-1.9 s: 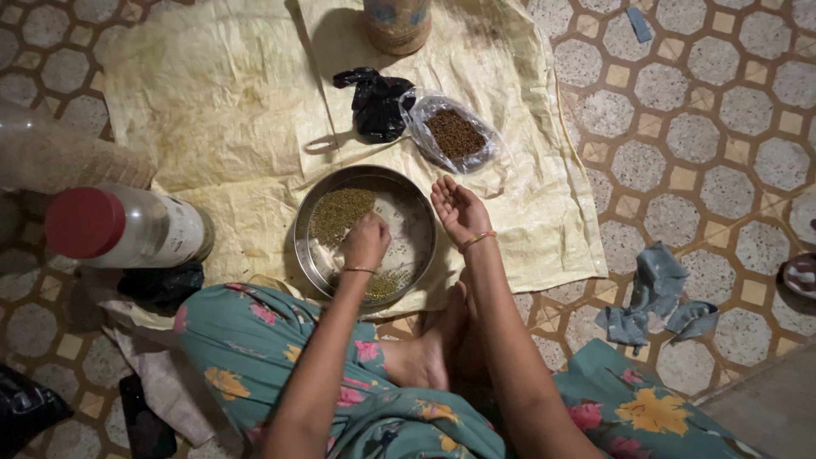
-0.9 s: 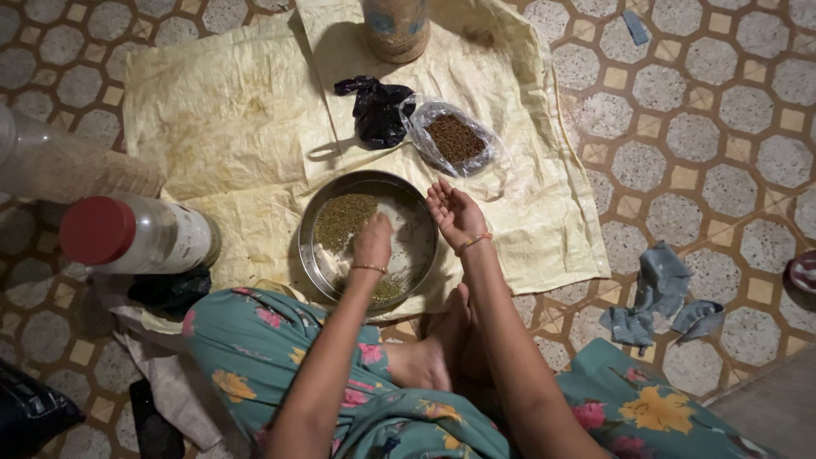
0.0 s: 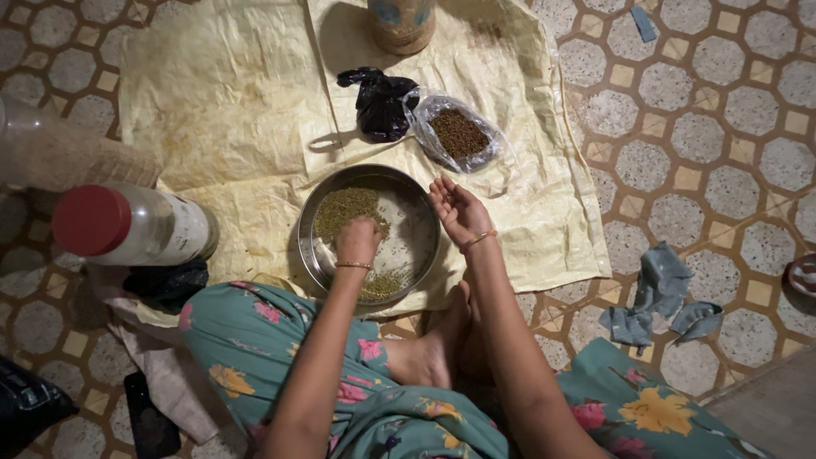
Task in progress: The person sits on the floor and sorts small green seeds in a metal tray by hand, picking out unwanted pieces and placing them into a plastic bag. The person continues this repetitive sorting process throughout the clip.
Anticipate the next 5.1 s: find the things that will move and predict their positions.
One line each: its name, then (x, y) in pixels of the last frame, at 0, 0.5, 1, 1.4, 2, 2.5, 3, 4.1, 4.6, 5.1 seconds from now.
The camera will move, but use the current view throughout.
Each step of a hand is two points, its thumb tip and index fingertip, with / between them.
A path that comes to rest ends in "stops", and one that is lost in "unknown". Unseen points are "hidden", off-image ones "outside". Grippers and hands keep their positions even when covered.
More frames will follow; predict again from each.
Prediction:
left hand: (374, 235)/(372, 244) (366, 229)/(369, 225) (377, 232)/(376, 234) (387, 219)/(380, 218) (345, 226)/(345, 223) (367, 255)/(368, 257) (362, 252)/(360, 245) (354, 245)/(353, 246) (354, 245)/(352, 244) (369, 256)/(366, 254)
right hand: (458, 186)/(444, 179) (455, 186)/(441, 177) (455, 185)/(441, 176) (449, 181)/(432, 175) (429, 165)/(416, 161) (469, 184)/(456, 177) (461, 185)/(447, 179) (450, 187)/(436, 184) (446, 188)/(430, 184) (445, 189)/(429, 184)

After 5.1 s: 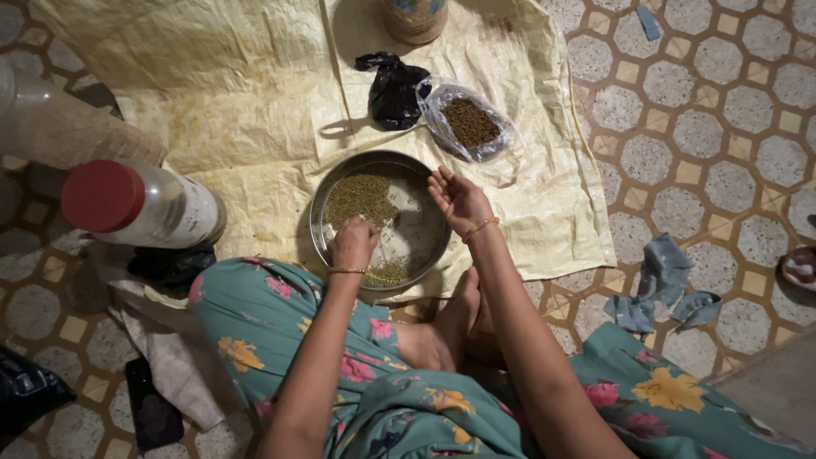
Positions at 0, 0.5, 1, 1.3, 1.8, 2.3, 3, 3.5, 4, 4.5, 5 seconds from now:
left hand: (377, 240)/(374, 239) (368, 233)/(365, 233) (371, 237)/(370, 237) (367, 230)/(368, 234) (398, 210)/(396, 207) (373, 231)/(374, 230) (379, 227)/(379, 224) (392, 214)/(386, 214) (387, 218)/(385, 219) (376, 219)/(375, 220) (381, 218)/(382, 219)
right hand: (455, 175)/(440, 170) (454, 176)/(436, 172) (454, 175)/(438, 172) (452, 177)/(436, 173) (419, 193)/(405, 195) (456, 174)/(439, 170) (455, 173)/(439, 171) (437, 181)/(422, 178) (458, 172)/(442, 167) stops

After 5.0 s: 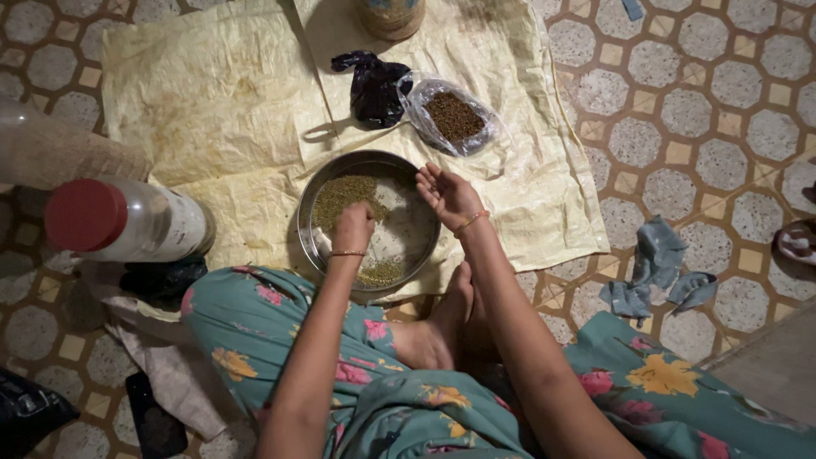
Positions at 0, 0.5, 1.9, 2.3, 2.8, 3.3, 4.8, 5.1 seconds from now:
left hand: (368, 220)/(369, 220) (379, 214)/(377, 221) (384, 224)/(381, 226) (389, 218)/(389, 219) (400, 197)/(393, 195) (373, 222)/(389, 213) (387, 220)/(385, 212) (387, 219)/(389, 209)
right hand: (443, 169)/(427, 165) (441, 170)/(425, 166) (459, 166)/(443, 160) (459, 167)/(444, 161) (440, 171)/(423, 171) (458, 165)/(443, 161) stops

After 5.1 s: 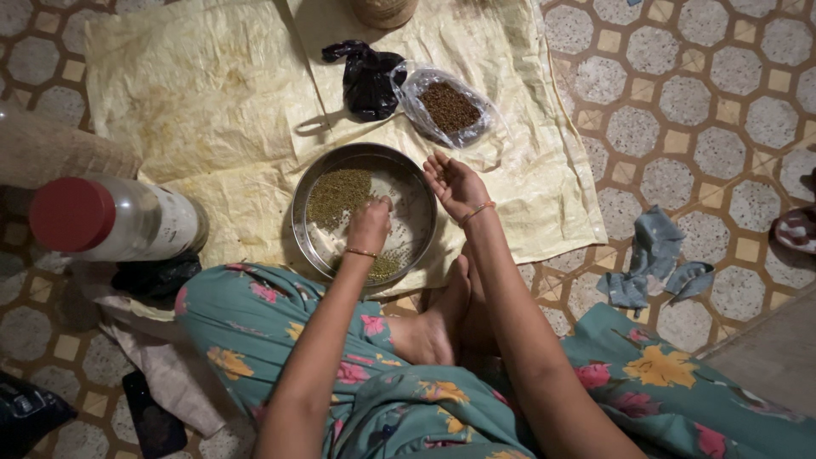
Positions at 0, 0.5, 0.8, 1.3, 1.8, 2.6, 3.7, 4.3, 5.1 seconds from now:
left hand: (384, 216)/(385, 206) (388, 190)/(385, 181) (367, 218)/(367, 219) (370, 214)/(368, 218) (376, 210)/(376, 212) (371, 215)/(377, 213) (394, 219)/(387, 217) (400, 198)/(400, 195) (397, 218)/(392, 218)
right hand: (452, 159)/(437, 154) (424, 172)/(404, 173) (450, 162)/(432, 158) (449, 162)/(432, 159) (449, 162)/(432, 158) (455, 162)/(439, 158) (457, 162)/(441, 158) (453, 161)/(437, 158) (468, 157)/(451, 152)

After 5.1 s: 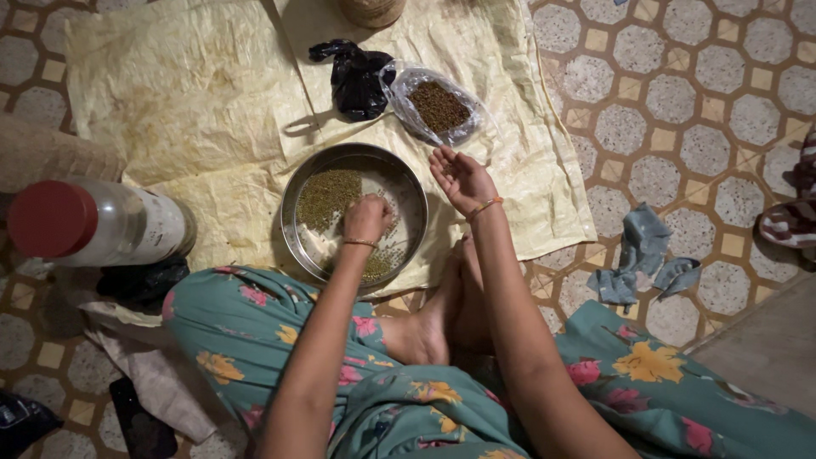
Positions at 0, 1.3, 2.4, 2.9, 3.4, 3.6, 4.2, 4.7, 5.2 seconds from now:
left hand: (389, 215)/(385, 215) (400, 217)/(395, 213) (398, 213)/(396, 208) (398, 203)/(396, 201) (394, 190)/(391, 186) (393, 225)/(392, 220) (393, 233)/(388, 230) (396, 229)/(389, 222) (393, 226)/(386, 224)
right hand: (460, 153)/(443, 148) (457, 154)/(441, 149) (456, 155)/(440, 150) (452, 156)/(435, 153) stops

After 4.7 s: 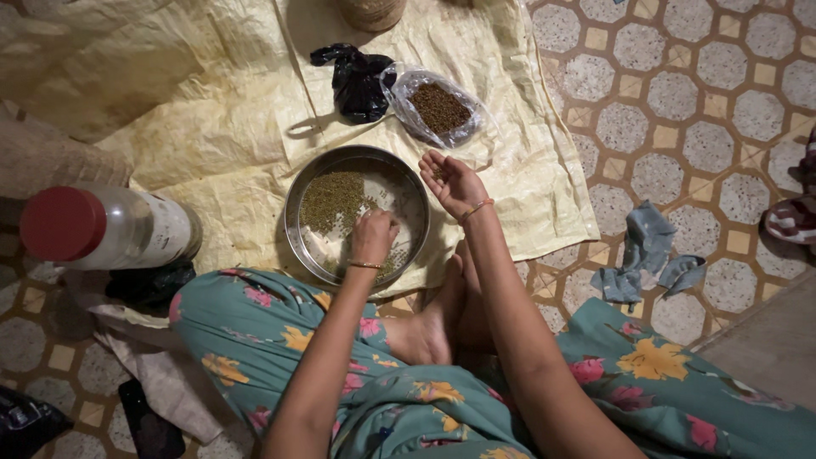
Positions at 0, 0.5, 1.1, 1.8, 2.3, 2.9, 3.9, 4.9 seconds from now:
left hand: (398, 229)/(390, 223) (395, 227)/(387, 224) (404, 189)/(398, 188) (398, 228)/(394, 230) (375, 233)/(374, 231) (389, 240)/(386, 241) (398, 208)/(396, 206) (388, 228)/(383, 230)
right hand: (449, 157)/(431, 153) (450, 158)/(431, 155) (432, 162)/(413, 164) (447, 159)/(429, 156) (445, 159)/(426, 157) (445, 158)/(427, 156) (434, 162)/(414, 164) (419, 171)/(400, 174)

